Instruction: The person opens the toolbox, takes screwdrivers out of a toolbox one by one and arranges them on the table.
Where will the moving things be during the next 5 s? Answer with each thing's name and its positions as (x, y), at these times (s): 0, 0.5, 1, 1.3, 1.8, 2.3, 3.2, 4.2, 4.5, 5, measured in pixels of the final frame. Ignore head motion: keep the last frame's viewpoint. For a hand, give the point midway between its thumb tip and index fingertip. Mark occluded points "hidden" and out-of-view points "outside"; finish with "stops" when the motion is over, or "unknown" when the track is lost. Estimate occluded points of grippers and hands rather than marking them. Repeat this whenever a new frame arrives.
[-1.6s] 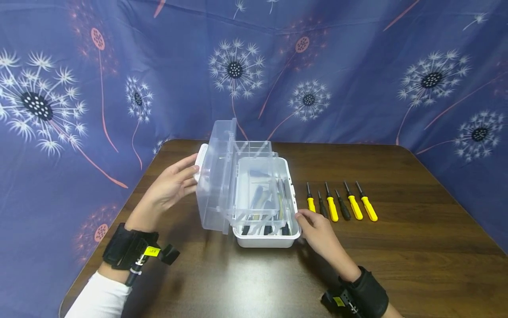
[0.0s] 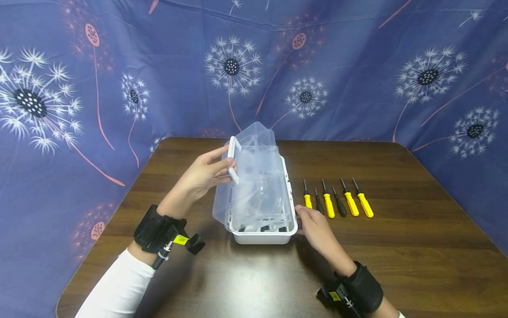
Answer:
white plastic toolbox with clear lid: (259, 193) (261, 192) (262, 194) (262, 194) (262, 197) (262, 199) (262, 202) stops
left hand: (235, 152) (247, 157) (256, 160) (261, 163) (269, 167) (272, 170) (286, 192) (242, 192) (244, 198) (243, 198)
right hand: (300, 207) (300, 207) (300, 205) (299, 207) (300, 214) (299, 215) (299, 220) (305, 201) (294, 184) (293, 188)

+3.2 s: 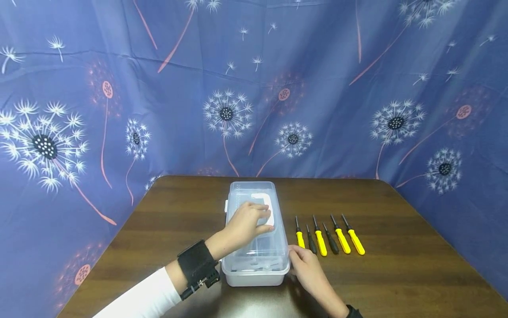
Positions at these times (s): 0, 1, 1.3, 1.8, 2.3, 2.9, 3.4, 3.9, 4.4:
left hand: (277, 223) (236, 224) (237, 230) stops
right hand: (291, 251) (296, 232) (285, 216) (284, 219) (292, 210) (287, 216) (288, 224) stops

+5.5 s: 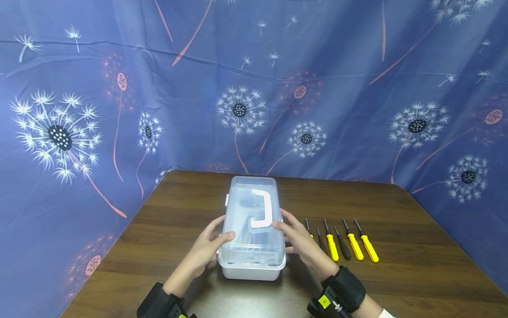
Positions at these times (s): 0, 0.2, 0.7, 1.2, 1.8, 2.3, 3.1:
white plastic toolbox with clear lid: (253, 228) (245, 224) (232, 217) (219, 210) (205, 204) (190, 203) (172, 200)
left hand: (233, 226) (226, 222) (212, 214) (198, 207) (182, 201) (164, 200) (146, 199)
right hand: (281, 217) (274, 214) (261, 206) (246, 200) (230, 195) (214, 193) (196, 190)

